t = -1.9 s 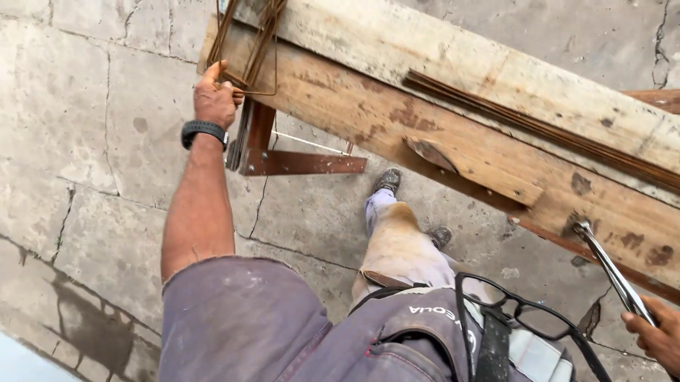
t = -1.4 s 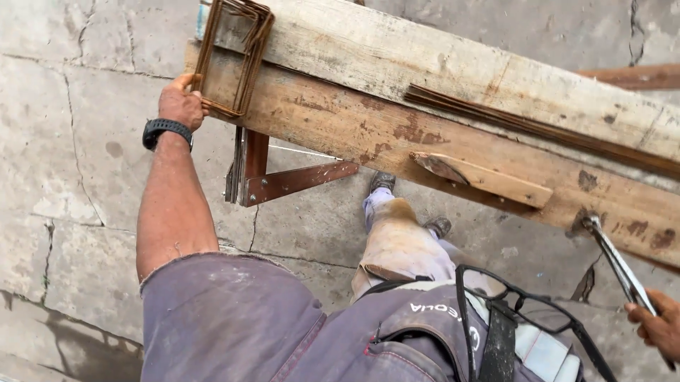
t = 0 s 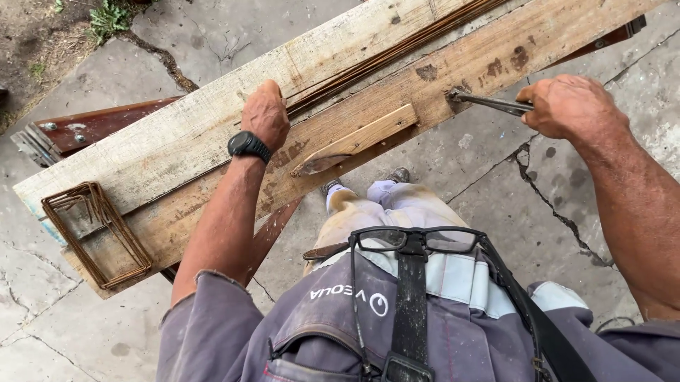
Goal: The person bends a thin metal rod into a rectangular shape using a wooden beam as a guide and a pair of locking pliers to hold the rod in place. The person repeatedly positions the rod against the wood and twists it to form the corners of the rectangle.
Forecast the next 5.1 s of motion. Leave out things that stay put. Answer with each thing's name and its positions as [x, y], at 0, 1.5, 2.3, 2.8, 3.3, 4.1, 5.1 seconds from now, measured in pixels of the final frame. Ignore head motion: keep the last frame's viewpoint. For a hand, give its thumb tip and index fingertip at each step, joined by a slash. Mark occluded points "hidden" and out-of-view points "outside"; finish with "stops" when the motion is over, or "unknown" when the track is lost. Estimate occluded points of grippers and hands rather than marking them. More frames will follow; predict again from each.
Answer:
long-handled steel pincers: [491, 103] [451, 152] [478, 146] [477, 119] [470, 127] [401, 177] [453, 135]
thin rusty metal rod: hidden hidden [362, 157] [354, 168] [351, 168] [347, 158] [275, 144]
left hand: [272, 95]/[277, 106] [249, 212]/[242, 204] [290, 186]/[287, 190] [286, 193]/[278, 197] [286, 195]/[278, 197] [286, 189]/[278, 190] [290, 169]/[292, 166]
right hand: [526, 120]/[520, 95] [457, 180]/[462, 186] [502, 151]/[485, 154] [504, 115]/[488, 128] [498, 137]/[507, 142] [376, 203]/[379, 204] [468, 172]/[448, 153]

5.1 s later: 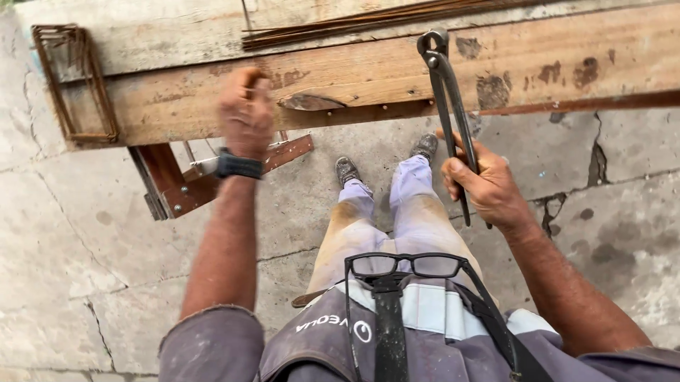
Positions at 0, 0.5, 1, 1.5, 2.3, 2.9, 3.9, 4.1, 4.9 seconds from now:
long-handled steel pincers: [450, 111] [446, 85] [497, 60] [509, 53] [497, 125] [488, 134] [407, 156] [403, 155] [471, 166]
thin rusty metal rod: [251, 42] [356, 94] [430, 102] [473, 97] [479, 100] [480, 105] [432, 128] [432, 130] [441, 124]
left hand: [259, 78]/[264, 78] [399, 131]/[395, 117] [310, 118]/[317, 124] [334, 121]/[340, 131] [331, 118]/[337, 132] [331, 117]/[335, 133] [334, 114]/[339, 130] stops
right hand: [448, 161]/[438, 132] [447, 137]/[450, 133] [524, 96]/[532, 94] [521, 88]/[538, 94] [521, 133]/[498, 138] [501, 163]/[507, 168] [378, 170]/[377, 174] [373, 166]/[371, 169] [443, 180]/[441, 187]

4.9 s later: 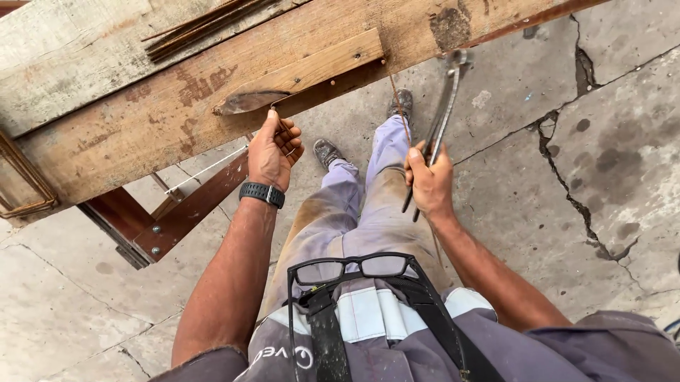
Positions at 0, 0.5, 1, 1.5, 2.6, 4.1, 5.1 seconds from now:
long-handled steel pincers: [440, 122] [444, 43] [410, 24] [431, 23] [461, 67] [373, 132] [368, 132]
thin rusty metal rod: [393, 85] [356, 51] [374, 65] [375, 66] [374, 68] [392, 102] [394, 109]
left hand: [271, 110]/[289, 123] [295, 162]/[329, 155] [325, 101]/[348, 123] [328, 98]/[346, 110] [326, 91]/[346, 106] [333, 89]/[351, 123] [336, 90]/[355, 130]
right hand: [413, 146]/[414, 154] [443, 76]/[450, 80] [420, 46]/[424, 39] [434, 41]/[446, 36] [502, 60]/[502, 93] [342, 192]/[345, 189] [335, 185]/[338, 189]

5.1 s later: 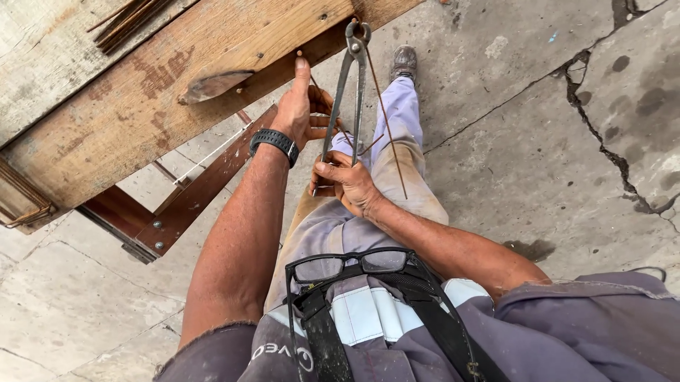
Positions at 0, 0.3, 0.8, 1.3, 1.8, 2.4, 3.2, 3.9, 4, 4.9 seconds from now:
long-handled steel pincers: [347, 102] [353, 102] [430, 60] [415, 56] [422, 19] outside outside [445, 11] [446, 15] [374, 96]
thin rusty metal rod: [372, 72] [377, 70] [354, 94] [355, 96] [320, 75] [297, 84] [303, 84] [305, 86] [305, 87] [316, 74]
left hand: [298, 57]/[331, 102] [296, 58]/[330, 104] [294, 59]/[329, 105] [295, 56]/[331, 102] [260, 59]/[269, 66] [226, 108]/[255, 132] [238, 95]/[270, 103] [235, 98]/[268, 103] [235, 98]/[268, 103] [237, 90]/[270, 98]
right hand: [315, 165]/[321, 170] [337, 172]/[325, 166] [413, 128]/[413, 125] [398, 133]/[403, 134] [418, 130]/[420, 118] outside [517, 2]/[488, 5] [508, 2]/[483, 33] [505, 9]/[493, 41] [361, 173]/[360, 168]

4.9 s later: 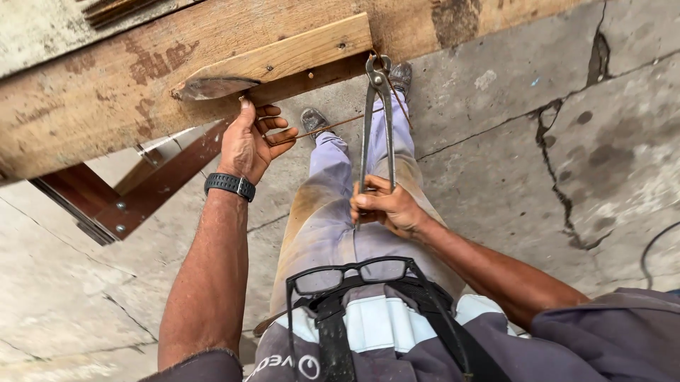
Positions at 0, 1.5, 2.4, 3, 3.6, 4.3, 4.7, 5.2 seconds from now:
long-handled steel pincers: [378, 129] [358, 141] [426, 60] [384, 9] [388, 10] [398, 10] [453, 9] [456, 85]
thin rusty metal rod: [327, 98] [325, 97] [305, 134] [352, 128] [350, 122] stops
left hand: [244, 99]/[276, 111] [241, 100]/[275, 119] [235, 152]/[249, 135] [313, 99]/[326, 106] [308, 93]/[320, 99] [310, 82]/[326, 96] [310, 82]/[326, 96] [306, 85]/[322, 100]
right hand: [355, 200]/[353, 193] [344, 201]/[329, 175] [398, 146]/[406, 134] [394, 59]/[402, 53] [380, 48]/[388, 40] [382, 50]/[406, 32] [452, 51]/[460, 64] [506, 101]/[474, 106]

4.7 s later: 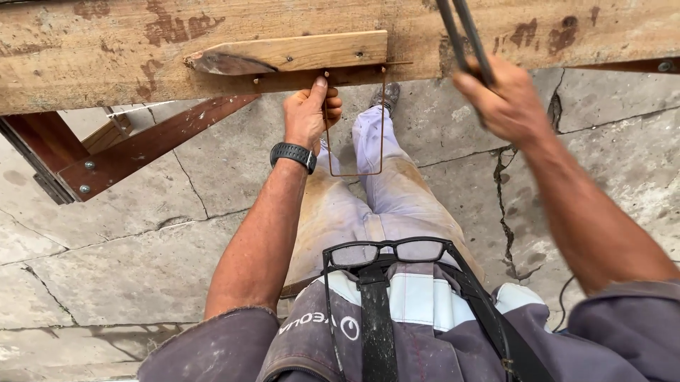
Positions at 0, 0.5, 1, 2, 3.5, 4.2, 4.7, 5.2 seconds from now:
long-handled steel pincers: [465, 42] [454, 107] [454, 100] [343, 121] [420, 161] [512, 70] [527, 67] [507, 83]
thin rusty metal rod: [356, 120] [351, 122] [351, 121] [355, 123] [377, 134] outside outside outside
left hand: [323, 78]/[335, 93] [319, 79]/[330, 96] [319, 79]/[331, 95] [323, 77]/[332, 99] [348, 186]/[347, 183] outside outside outside
right hand: [459, 77]/[462, 89] [494, 128]/[465, 128] [489, 113]/[488, 144] [290, 159]/[291, 158] [441, 199]/[430, 196] [554, 109]/[553, 70] [560, 109]/[569, 62] [541, 133]/[555, 90]

